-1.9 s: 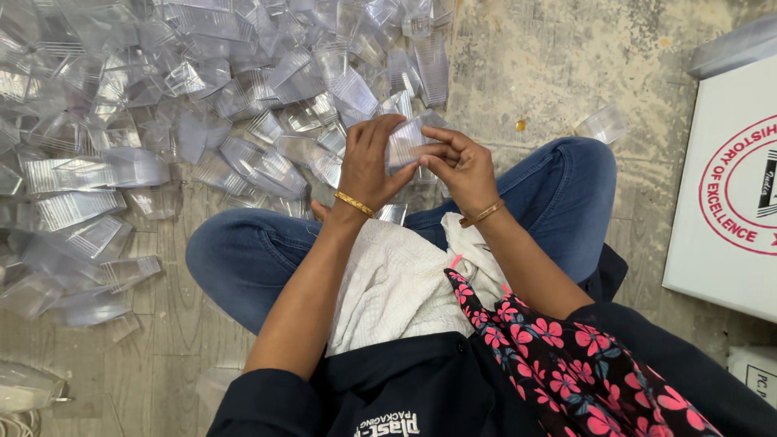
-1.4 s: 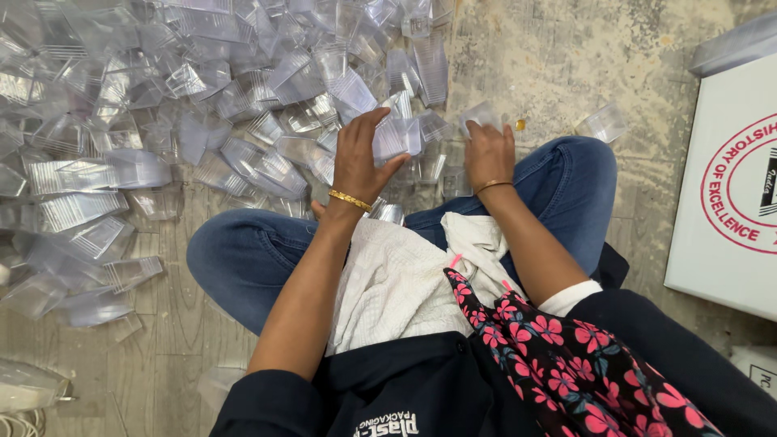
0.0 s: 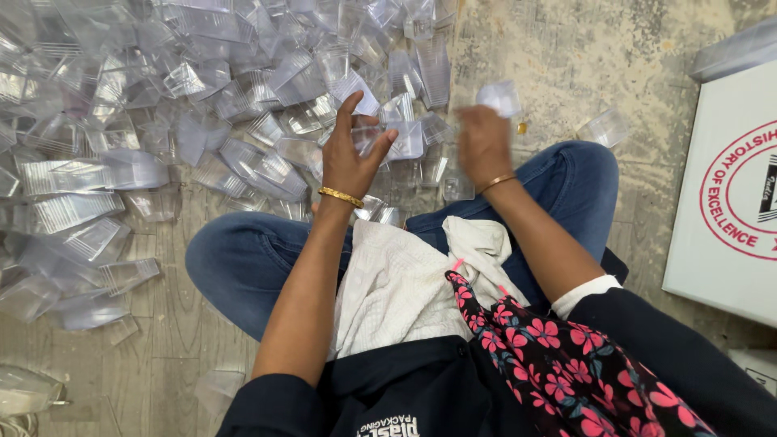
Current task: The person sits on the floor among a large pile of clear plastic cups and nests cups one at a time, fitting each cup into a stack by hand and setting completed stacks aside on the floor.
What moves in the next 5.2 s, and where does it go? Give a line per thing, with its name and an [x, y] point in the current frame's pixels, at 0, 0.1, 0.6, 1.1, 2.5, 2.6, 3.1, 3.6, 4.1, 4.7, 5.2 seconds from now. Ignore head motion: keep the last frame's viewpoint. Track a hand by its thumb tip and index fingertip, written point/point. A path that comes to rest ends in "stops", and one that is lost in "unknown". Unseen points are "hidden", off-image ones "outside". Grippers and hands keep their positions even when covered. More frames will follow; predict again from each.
stack of clear plastic cups: [398, 140] [400, 137] [406, 163] [400, 171] [404, 145] [399, 166] [393, 167] [383, 162] [378, 143] [397, 119] [391, 130]
short stack of clear plastic cups: [498, 100] [498, 100] [498, 100] [498, 100] [498, 100] [498, 100] [498, 100] [498, 100] [466, 92] [400, 80] hidden
left hand: [397, 136]/[359, 93] [393, 130]/[359, 91] [398, 133]/[402, 116] [392, 139]/[400, 129] [393, 155]/[374, 123] [403, 152]/[403, 124] [400, 151]/[399, 131] [392, 144]/[391, 125] [376, 125]/[382, 122] [382, 131]/[382, 111] [349, 109]/[404, 121]
right hand: [464, 135]/[460, 111] [444, 144]/[433, 128] [423, 154]/[411, 143] [420, 158]/[414, 150] [418, 147]/[424, 116] [419, 162]/[414, 139] [420, 178]/[414, 147] [456, 154]/[460, 126] [466, 116]/[473, 81] [415, 124]/[446, 90] [459, 125]/[463, 62]

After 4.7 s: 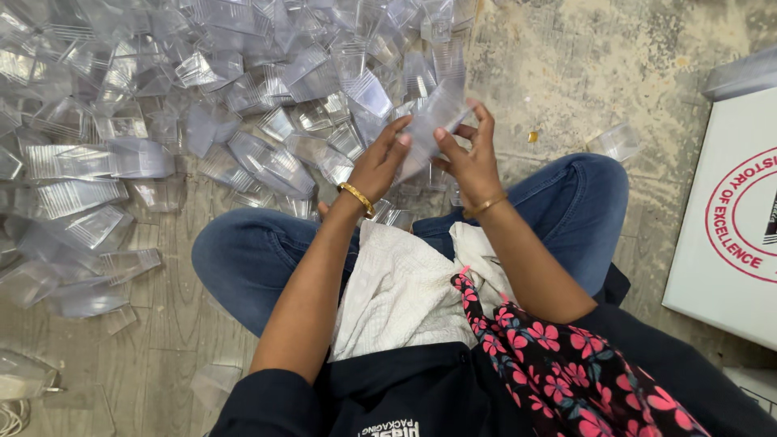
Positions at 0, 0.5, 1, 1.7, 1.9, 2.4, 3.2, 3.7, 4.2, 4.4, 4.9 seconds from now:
stack of clear plastic cups: [425, 131] [421, 143] [458, 130] outside stops
stack of clear plastic cups: [447, 63] [447, 63] [447, 63] [447, 63] [445, 59] [450, 90] [401, 117] [384, 98] [397, 108] [398, 115] [403, 116]
left hand: [407, 141]/[407, 120] [378, 119]/[430, 132] [396, 119]/[431, 123] outside outside [398, 27]/[403, 23] [396, 35]/[392, 40] [376, 0]/[369, 14] [395, 33]/[397, 21] [400, 47]/[403, 29] [409, 45]/[413, 24]
right hand: [439, 135]/[470, 102] [485, 140]/[495, 80] [435, 172]/[466, 112] outside [426, 36]/outside [433, 70]/[465, 36] [416, 63]/[410, 35] [455, 49]/[453, 30] [419, 58]/[415, 35] [412, 69]/[408, 49] [420, 72]/[417, 49]

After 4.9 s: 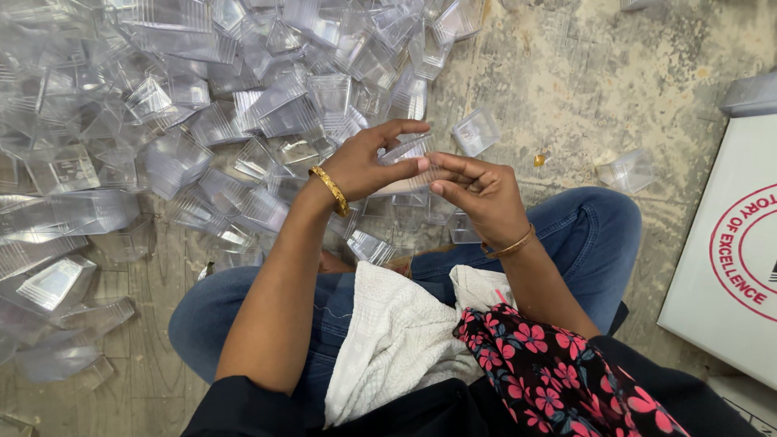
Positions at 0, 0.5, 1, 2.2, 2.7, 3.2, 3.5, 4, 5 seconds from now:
stack of clear plastic cups: [404, 166] [401, 148] [400, 146] [275, 105] [334, 108] [411, 143] [415, 156] [383, 131] hidden
stack of clear plastic cups: [476, 131] [488, 132] [484, 133] [484, 133] [484, 133] [484, 133] [484, 133] [490, 133] [551, 93]
short stack of clear plastic cups: [409, 95] [409, 95] [409, 95] [409, 95] [409, 95] [409, 95] [409, 95] [409, 95] [436, 145]
left hand: [425, 168]/[427, 128] [419, 149]/[409, 117] [417, 148]/[419, 105] [288, 82]/[282, 59] [356, 106]/[347, 80] [427, 153]/[421, 118] [437, 170]/[437, 129] [403, 127]/[395, 97] [429, 156]/[419, 115]
right hand: [436, 188]/[432, 156] [487, 155]/[486, 130] [419, 174]/[417, 136] [477, 152]/[476, 132] [473, 148]/[480, 122] [438, 174]/[441, 137] [436, 191]/[434, 154] [505, 150]/[507, 125] [454, 136]/[449, 138]

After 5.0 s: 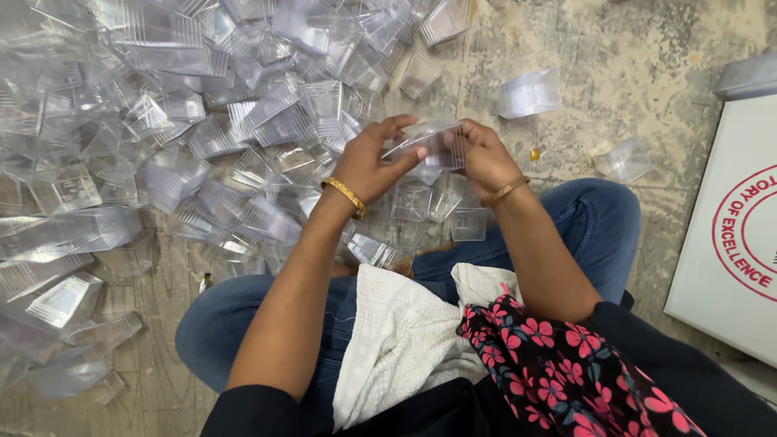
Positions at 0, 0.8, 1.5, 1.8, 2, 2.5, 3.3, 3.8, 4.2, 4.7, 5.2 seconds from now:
stack of clear plastic cups: [528, 95] [528, 95] [528, 95] [528, 95] [528, 95] [528, 95] [503, 62] outside outside outside hidden
short stack of clear plastic cups: [431, 146] [403, 151] [377, 122] [394, 134] [407, 142] [399, 136] hidden hidden hidden hidden hidden
clear plastic cup: [419, 75] [419, 75] [414, 75] [410, 136] [423, 145] [616, 65] hidden hidden hidden hidden hidden
left hand: [424, 157]/[412, 118] [418, 131]/[408, 122] [400, 113]/[383, 104] [409, 115]/[389, 90] [421, 127]/[402, 94] [422, 125]/[397, 89] [407, 118]/[384, 82] [397, 91]/[378, 61] [411, 69]/[390, 48] [380, 42]/[370, 20] [359, 71]/[342, 49]
right hand: [448, 136]/[443, 139] [593, 87]/[596, 77] [432, 78]/[434, 62] [421, 154]/[418, 121] [432, 160]/[428, 130] [592, 109]/[611, 91] [497, 93]/[507, 30] [606, 1]/outside outside outside [459, 94]/[461, 70]

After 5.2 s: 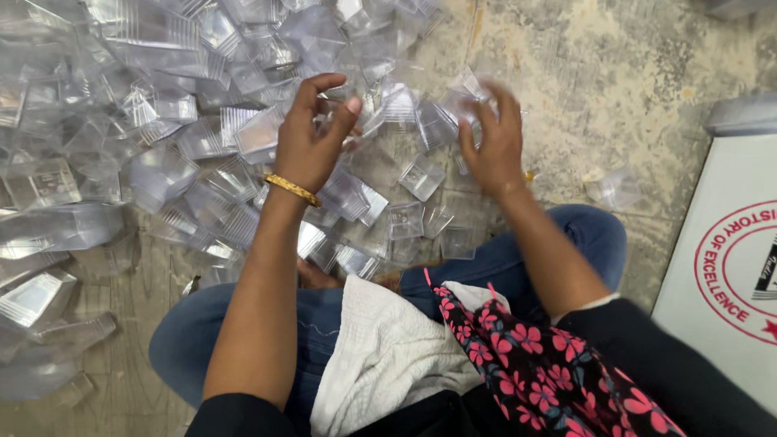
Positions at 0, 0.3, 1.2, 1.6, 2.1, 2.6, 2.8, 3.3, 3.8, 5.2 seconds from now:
stack of clear plastic cups: hidden [429, 188] [495, 235] [490, 236] [490, 236] [490, 236] [490, 236] [516, 192] [531, 189] [528, 218]
short stack of clear plastic cups: [437, 124] [437, 140] [437, 140] [437, 140] [437, 140] [437, 140] [437, 140] [437, 140] [441, 149] [394, 198]
short stack of clear plastic cups: [465, 97] [463, 121] stops
clear plastic cup: hidden hidden [486, 192] [488, 184] [405, 251] [428, 280] [436, 268] hidden hidden hidden
left hand: [356, 105]/[341, 81] [374, 157]/[356, 127] [388, 223]/[383, 188] [401, 228]/[398, 198] [394, 220]/[417, 215] [424, 251]/[445, 244] [414, 236]/[430, 228] [389, 213]/[400, 199] [400, 219]/[393, 187] [410, 230]/[402, 194]
right hand: [454, 127]/[457, 104] [450, 175]/[449, 165] [511, 216]/[512, 208] [500, 192]/[502, 179] [459, 286]/[456, 283] [440, 310]/[436, 292] [457, 294]/[459, 281] [498, 207]/[510, 193] [456, 162]/[451, 154] [538, 229]/[535, 201]

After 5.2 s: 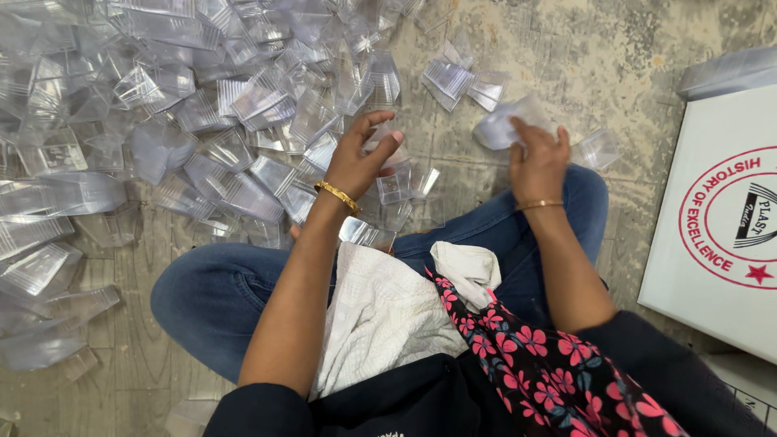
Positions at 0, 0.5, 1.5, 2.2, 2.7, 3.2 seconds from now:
stack of clear plastic cups: [500, 129] [469, 139] [434, 164] [397, 170] [408, 181] [400, 169]
short stack of clear plastic cups: [446, 80] [446, 80] [446, 80] [449, 85] [424, 152] hidden
left hand: [398, 138]/[390, 115] [399, 131]/[389, 115] [426, 172]/[422, 134] [389, 124]/[395, 115] [408, 138]/[416, 118] [375, 122]/[408, 122]
right hand: [512, 144]/[506, 117] [511, 82]/[521, 72] [456, 163]/[451, 133] [464, 93]/[466, 80] [450, 139]/[436, 120] [421, 201]/[403, 144]

